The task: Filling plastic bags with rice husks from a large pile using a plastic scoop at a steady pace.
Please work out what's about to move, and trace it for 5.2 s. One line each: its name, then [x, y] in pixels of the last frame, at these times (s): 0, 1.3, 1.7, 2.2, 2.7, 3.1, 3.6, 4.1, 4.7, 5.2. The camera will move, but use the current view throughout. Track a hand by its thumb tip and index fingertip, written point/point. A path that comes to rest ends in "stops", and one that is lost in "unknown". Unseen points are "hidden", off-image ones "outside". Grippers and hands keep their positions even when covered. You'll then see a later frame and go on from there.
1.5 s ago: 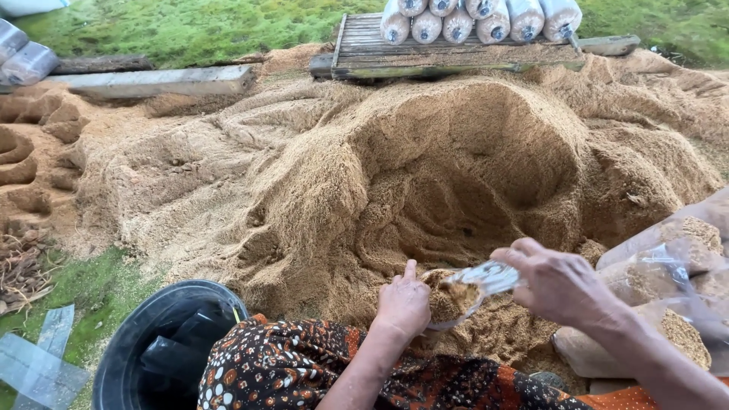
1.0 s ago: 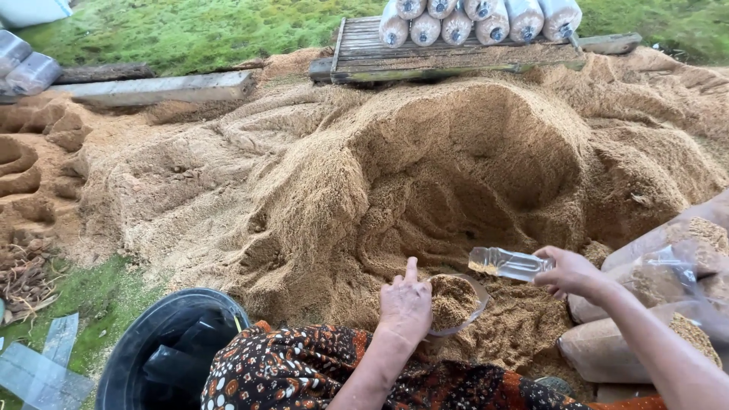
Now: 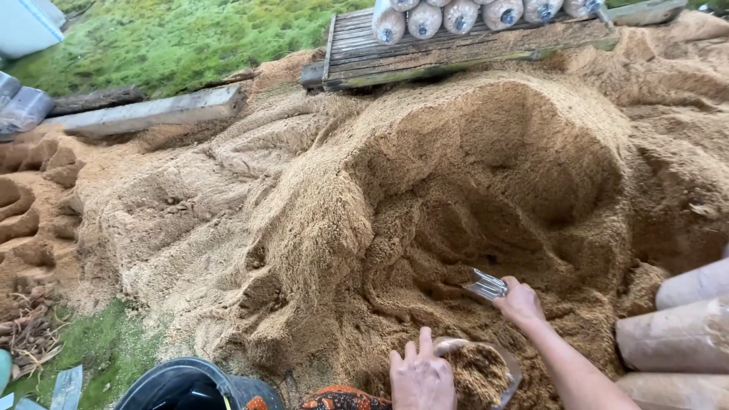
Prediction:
clear plastic bottle scoop: [486, 285] [510, 251] [551, 310] [509, 317] [511, 315] [551, 261] [550, 286] stops
clear plastic bag of rice husks: [478, 371] [473, 376] [469, 380] [467, 377] [466, 377] [467, 378] [468, 369] [461, 377] [461, 381] [476, 384]
left hand: [434, 371]/[425, 367] [428, 367]/[427, 360] [417, 366]/[430, 348] [429, 372]/[438, 342] [429, 369]/[437, 344] [420, 369]/[429, 358] [425, 366]/[423, 344] [409, 373]/[413, 355] [411, 372]/[416, 350] [428, 376]/[435, 353]
right hand: [504, 303]/[505, 281] [525, 297]/[511, 264] [588, 384]/[551, 328] [522, 379]/[519, 333] [499, 377]/[506, 328] [562, 304]/[585, 278] [506, 342]/[516, 359] [504, 346]/[516, 368] [505, 346]/[522, 364] [518, 344]/[531, 360]

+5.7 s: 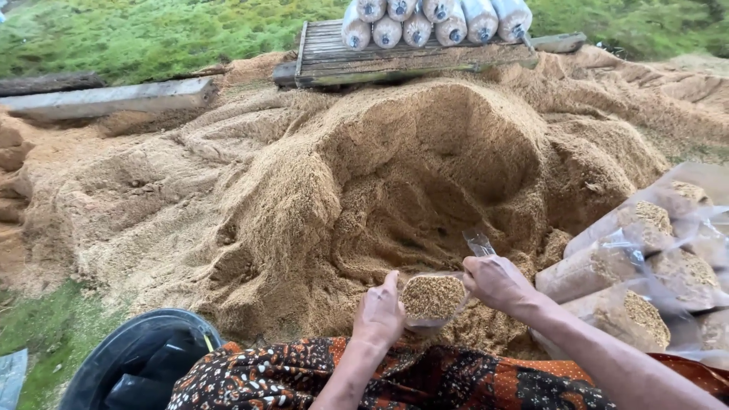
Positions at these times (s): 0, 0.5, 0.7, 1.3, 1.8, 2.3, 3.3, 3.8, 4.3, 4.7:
clear plastic bag of rice husks: [433, 300] [434, 298] [432, 300] [434, 296] [479, 262] outside outside outside outside outside
left hand: [392, 303]/[392, 269] [399, 301]/[406, 284] [399, 298]/[402, 268] [401, 300]/[402, 272] [458, 245]/[453, 210] outside outside outside outside outside
right hand: [467, 270]/[476, 281] [462, 274]/[469, 281] [464, 270]/[473, 284] [469, 274]/[475, 287] [527, 234]/[532, 245] outside outside outside unknown

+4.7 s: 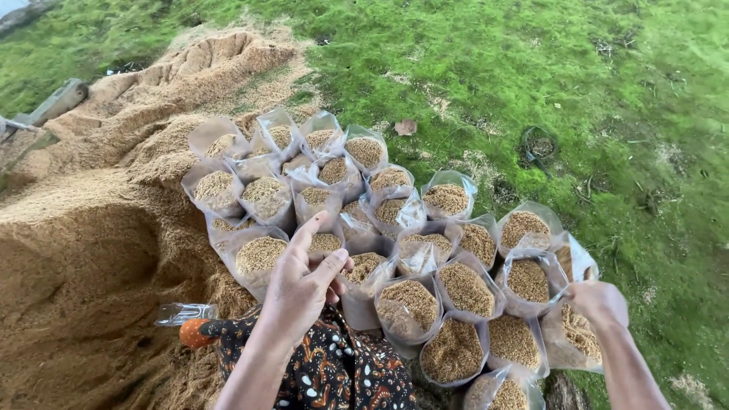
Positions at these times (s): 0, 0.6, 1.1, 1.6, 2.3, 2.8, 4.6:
left hand: [343, 254]/[326, 213] [342, 250]/[321, 210] [339, 254]/[321, 209] [241, 290]/[222, 258] outside unknown
right hand: [570, 291]/[568, 305] [567, 295]/[563, 303] [575, 281]/[595, 310] [552, 256]/[549, 248] [342, 308]/[327, 292] [333, 287]/[319, 277] outside

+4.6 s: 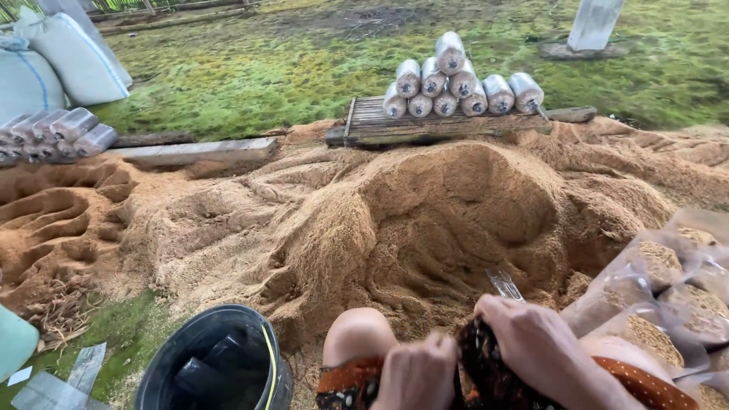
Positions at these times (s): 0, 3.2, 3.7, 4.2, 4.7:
empty clear plastic bag: hidden [185, 357] [176, 357] [211, 285] [426, 250]
left hand: [217, 263]/[193, 269] [180, 378]/[173, 374] [163, 379]/[162, 378] [239, 307]/[242, 304] [463, 287]/[470, 290]

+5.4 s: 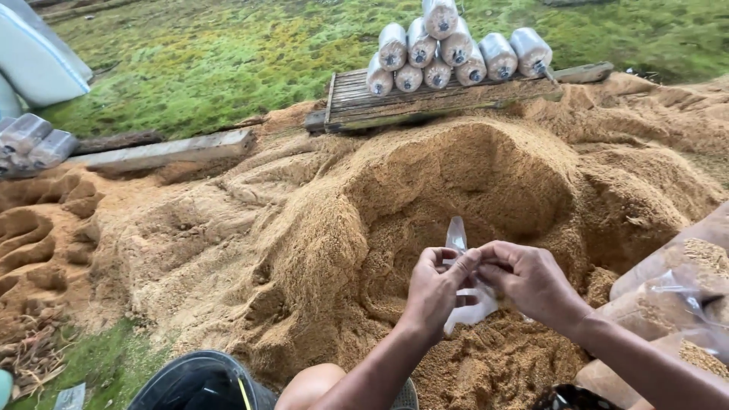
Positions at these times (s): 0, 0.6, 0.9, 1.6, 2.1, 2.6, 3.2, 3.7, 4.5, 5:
empty clear plastic bag: [465, 285] [478, 266] [486, 270] [487, 260] [479, 250] [481, 262] [509, 269] [468, 268] [486, 259] [489, 264]
left hand: [469, 255]/[465, 260] [480, 255]/[477, 259] [490, 264]/[483, 260] [496, 263]/[491, 255] [458, 247]/[460, 240] [483, 239]/[482, 249] [489, 251]/[494, 264] [412, 222]/[428, 228] [491, 260]/[492, 256] [472, 255]/[479, 257]
right hand: [482, 273]/[469, 262] [494, 266]/[481, 256] [497, 259]/[487, 249] [502, 258]/[492, 246] [526, 235]/[521, 225] [503, 257]/[495, 249] [509, 254]/[503, 243] [507, 274]/[505, 271] [506, 259]/[503, 253] [492, 258]/[500, 243]

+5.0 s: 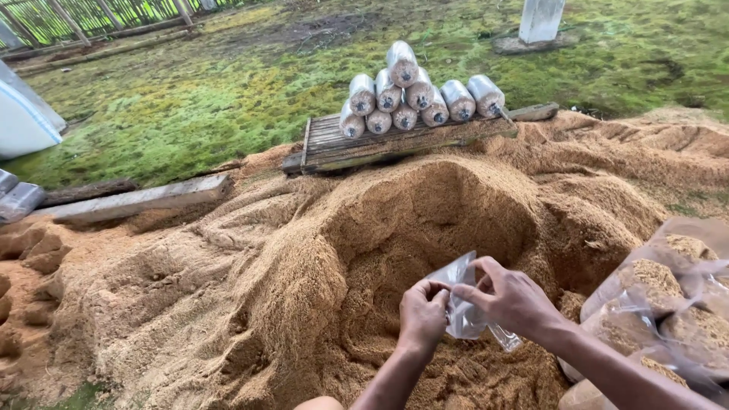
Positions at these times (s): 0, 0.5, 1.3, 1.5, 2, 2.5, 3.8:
clear plastic bottle scoop: [505, 335] [505, 335] [476, 319] [483, 315] [478, 284] [459, 266] [391, 306]
empty clear plastic bag: [460, 298] [441, 310] [421, 316] [412, 312] [389, 309] [386, 305] [396, 316]
left hand: [443, 291]/[450, 292] [408, 300]/[416, 297] [399, 310]/[398, 310] [387, 305]/[390, 304] [363, 301]/[365, 297] [363, 302]/[371, 287] [395, 318]/[398, 294]
right hand: [462, 293]/[470, 277] [477, 282]/[465, 287] [483, 345]/[490, 328] [484, 340]/[494, 335] [482, 302]/[489, 290] [464, 288]/[469, 272] [424, 300]/[420, 293]

